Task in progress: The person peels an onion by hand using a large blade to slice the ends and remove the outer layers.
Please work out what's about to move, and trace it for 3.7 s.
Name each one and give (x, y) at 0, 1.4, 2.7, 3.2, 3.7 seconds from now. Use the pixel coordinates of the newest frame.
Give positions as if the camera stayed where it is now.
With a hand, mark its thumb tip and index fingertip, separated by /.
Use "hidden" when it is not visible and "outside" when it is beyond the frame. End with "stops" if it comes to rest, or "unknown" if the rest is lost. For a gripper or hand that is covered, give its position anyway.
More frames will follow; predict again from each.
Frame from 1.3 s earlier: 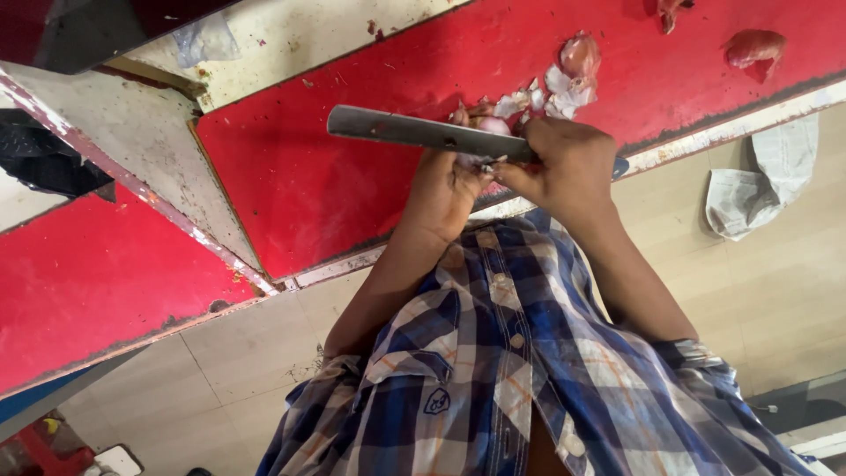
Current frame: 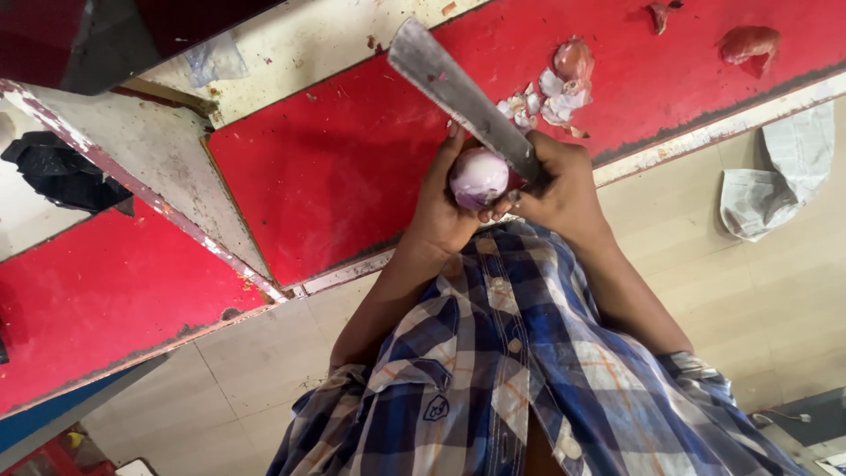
purple onion: (478, 178) (463, 134) (461, 170) (471, 162) (396, 150)
large steel knife: (478, 116) (591, 90) (435, 134) (461, 155) (534, 86)
left hand: (450, 129)/(504, 152) (407, 121)/(461, 107) (456, 199)/(470, 141) (489, 194)/(479, 139) (428, 169)/(365, 130)
right hand: (489, 198)/(515, 168) (593, 144)/(602, 166) (479, 184)/(524, 159) (496, 195)/(513, 189) (577, 153)/(578, 141)

